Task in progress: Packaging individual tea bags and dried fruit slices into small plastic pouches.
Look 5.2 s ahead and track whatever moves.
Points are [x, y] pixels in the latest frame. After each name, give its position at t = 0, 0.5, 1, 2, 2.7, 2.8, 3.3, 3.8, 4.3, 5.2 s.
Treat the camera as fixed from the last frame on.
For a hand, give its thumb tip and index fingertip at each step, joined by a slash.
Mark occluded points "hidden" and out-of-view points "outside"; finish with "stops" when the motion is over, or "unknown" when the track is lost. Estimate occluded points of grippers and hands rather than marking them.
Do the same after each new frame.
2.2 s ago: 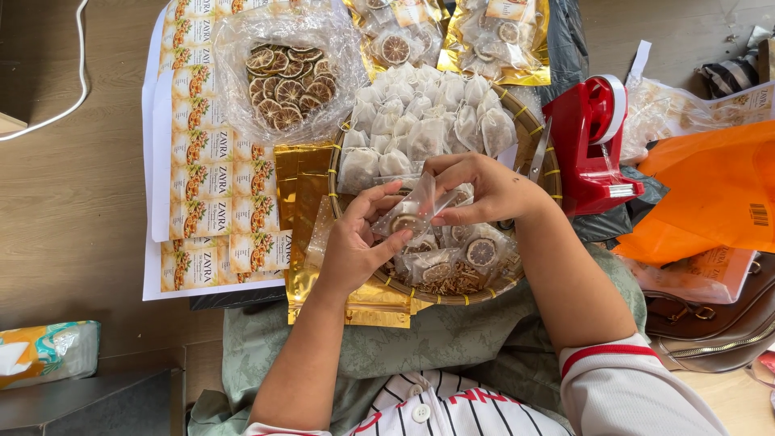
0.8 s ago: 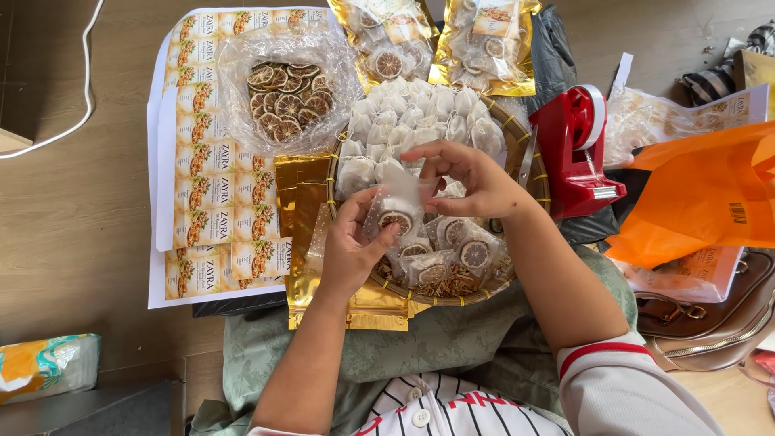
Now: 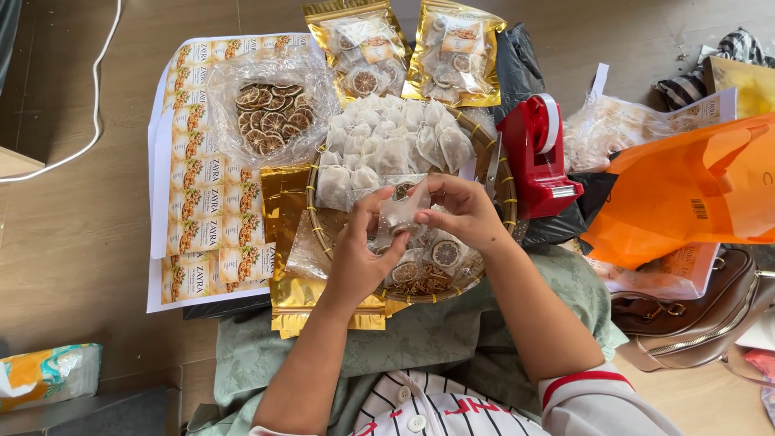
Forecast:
clear pouch with tea bag and dried lime slice: [398, 213] [406, 209] [408, 200] [402, 189] [405, 192] [404, 192] [404, 191] [407, 190] [404, 189] [404, 202]
left hand: [408, 239]/[388, 192] [408, 217]/[396, 204] [400, 208]/[393, 204] [386, 213]/[386, 210] [391, 219]/[389, 216] [389, 221]/[388, 217] [388, 223]/[388, 218] [393, 220]/[394, 214] [388, 220]/[388, 219] [391, 227]/[381, 234]
right hand: [413, 219]/[412, 201] [420, 210]/[425, 201] [418, 203]/[423, 194] [426, 204]/[422, 199] [431, 205]/[425, 201] [430, 207]/[424, 201] [430, 211]/[425, 203] [433, 210]/[428, 205] [429, 209]/[426, 211] [424, 212]/[437, 221]

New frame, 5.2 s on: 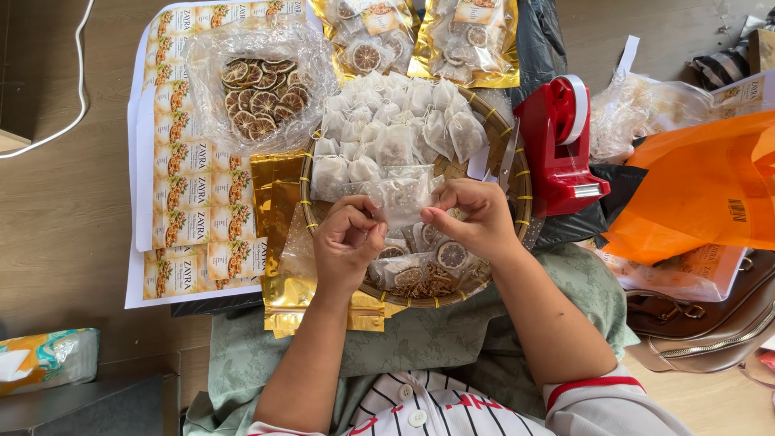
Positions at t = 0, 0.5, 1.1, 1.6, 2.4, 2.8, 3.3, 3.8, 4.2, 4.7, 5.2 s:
clear pouch with tea bag and dried lime slice: [401, 200] [401, 202] [403, 203] [400, 208] [406, 212] [407, 212] [407, 208] [406, 210] [403, 211] [405, 212] [410, 217]
left hand: [386, 227]/[376, 235] [390, 232]/[380, 237] [401, 239]/[369, 209] [395, 227]/[374, 197] [399, 232]/[385, 209] [388, 225]/[381, 205] [389, 218]/[384, 217] [385, 215]/[382, 218] [381, 211]/[380, 219] [382, 218]/[383, 221] [390, 226]/[387, 229]

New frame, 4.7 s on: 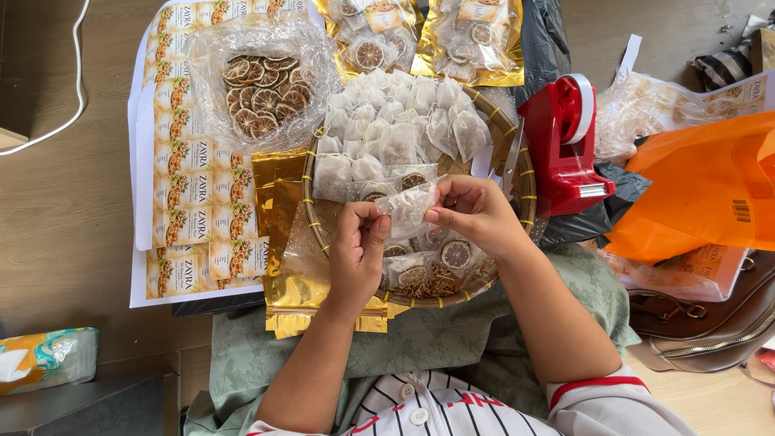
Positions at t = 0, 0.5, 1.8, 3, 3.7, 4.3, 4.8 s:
left hand: [384, 217]/[385, 220] [392, 225]/[389, 229] [404, 227]/[390, 221] [394, 219]/[381, 215] [391, 218]/[380, 213] [389, 221]/[392, 229] [396, 223]/[371, 209]
right hand: [426, 217]/[434, 210] [430, 216]/[438, 210] [442, 207]/[434, 193] [430, 214]/[432, 204] [432, 209]/[432, 199] [443, 196]/[436, 198] [435, 201]/[445, 179]

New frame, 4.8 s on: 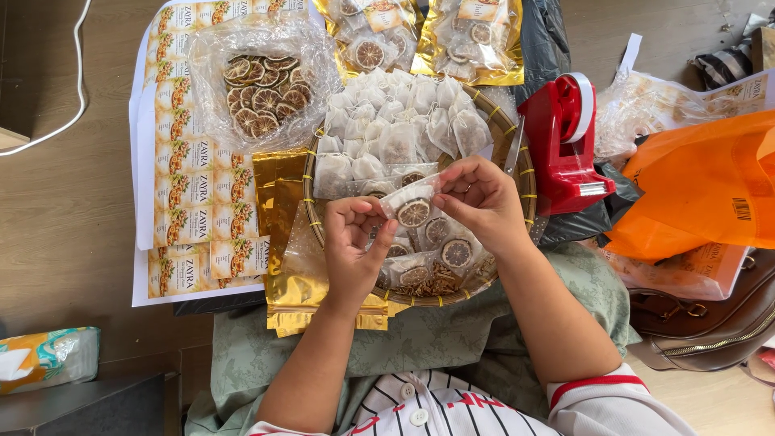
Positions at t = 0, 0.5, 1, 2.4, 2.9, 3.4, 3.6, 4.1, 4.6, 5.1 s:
clear pouch with tea bag and dried lime slice: [412, 207] [409, 205] [408, 208] [406, 212] [423, 196] [467, 201] [470, 240] [468, 258] stops
left hand: [396, 223]/[371, 208] [389, 219]/[374, 216] [388, 218]/[373, 218] [402, 223]/[387, 206] [402, 225]/[387, 201] [386, 244]/[382, 223] [408, 272]/[387, 239] [404, 272]/[385, 258] stops
right hand: [435, 201]/[444, 178] [434, 204]/[442, 169] [430, 203]/[437, 174] [428, 209]/[429, 178] [429, 208]/[434, 171] [467, 208]/[472, 173] [480, 242]/[480, 218] [478, 259]/[461, 220] [480, 269]/[462, 251] [479, 269]/[463, 246]

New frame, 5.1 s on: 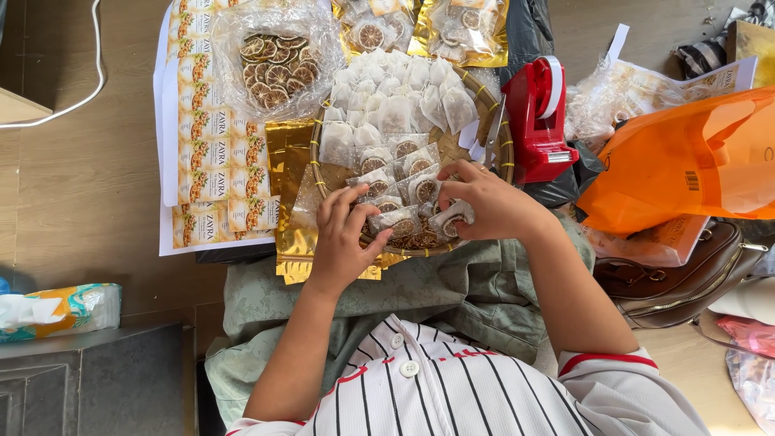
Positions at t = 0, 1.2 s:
right hand: [460, 229]/[446, 207] [450, 224]/[411, 151]

